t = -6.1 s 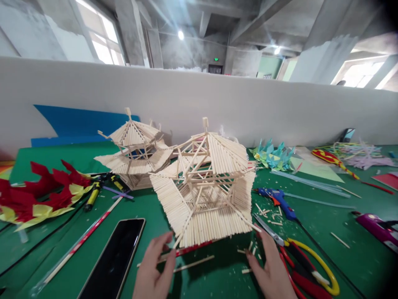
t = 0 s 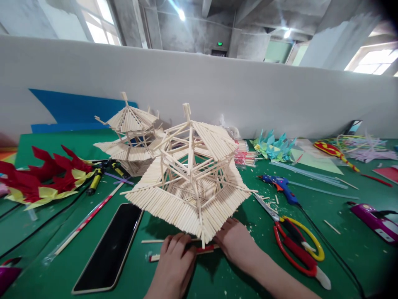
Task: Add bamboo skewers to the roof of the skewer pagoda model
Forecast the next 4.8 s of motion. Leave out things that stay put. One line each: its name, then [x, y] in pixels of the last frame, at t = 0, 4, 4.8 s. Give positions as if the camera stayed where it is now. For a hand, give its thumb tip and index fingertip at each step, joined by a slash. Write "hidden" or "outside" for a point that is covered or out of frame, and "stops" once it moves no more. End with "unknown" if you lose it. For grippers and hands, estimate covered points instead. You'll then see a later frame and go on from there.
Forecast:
bamboo skewer: hidden [318, 236] [264, 231]
bamboo skewer: hidden [313, 237] [248, 249]
right hand: [215, 237]/[213, 237] [333, 212]/[322, 226] [265, 218]/[265, 236]

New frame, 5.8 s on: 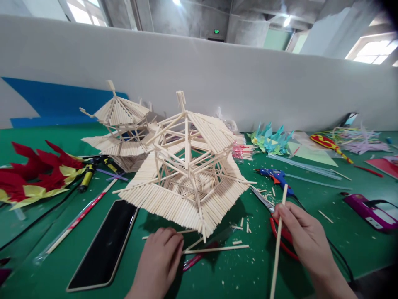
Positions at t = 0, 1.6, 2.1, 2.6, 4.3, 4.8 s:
bamboo skewer: [279, 241] hidden [221, 151] [202, 141] [194, 140] [198, 152]
right hand: [279, 208]/[274, 220] [233, 163]/[224, 152] [219, 144]/[224, 162] [207, 141]/[203, 145] [205, 146]/[202, 149] [209, 161]/[204, 174]

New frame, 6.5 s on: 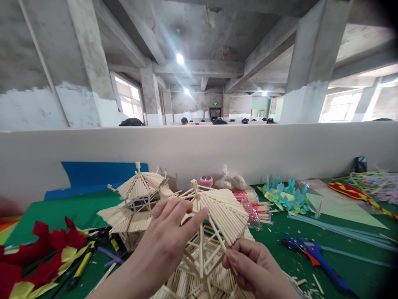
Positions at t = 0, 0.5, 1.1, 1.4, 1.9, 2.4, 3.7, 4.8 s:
bamboo skewer: [219, 237] [220, 236] [222, 237] [220, 234] [220, 234] [220, 234] [223, 234] [232, 247]
left hand: [185, 221]/[208, 212] [180, 224]/[207, 215] [181, 224]/[207, 214] [181, 225]/[207, 214] [181, 225]/[207, 214] [181, 225]/[206, 214] [212, 219]/[213, 226] [224, 228]/[215, 240]

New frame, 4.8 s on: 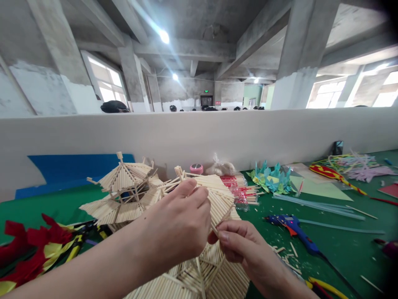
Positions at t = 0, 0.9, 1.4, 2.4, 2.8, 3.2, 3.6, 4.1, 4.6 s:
bamboo skewer: [215, 229] [214, 230] [201, 212] [203, 217] [203, 217] [204, 218] [208, 222] stops
left hand: [207, 212]/[199, 224] [208, 210]/[200, 222] [172, 202]/[179, 203] [160, 213]/[192, 202] [160, 213]/[192, 199] [162, 211]/[192, 200] stops
right hand: [216, 233]/[212, 248] [216, 228]/[213, 244] [214, 229]/[211, 245] [215, 229]/[210, 246] [215, 228]/[210, 245] [215, 228]/[210, 244] [217, 224]/[211, 243] [219, 226]/[211, 243] [217, 231]/[213, 245]

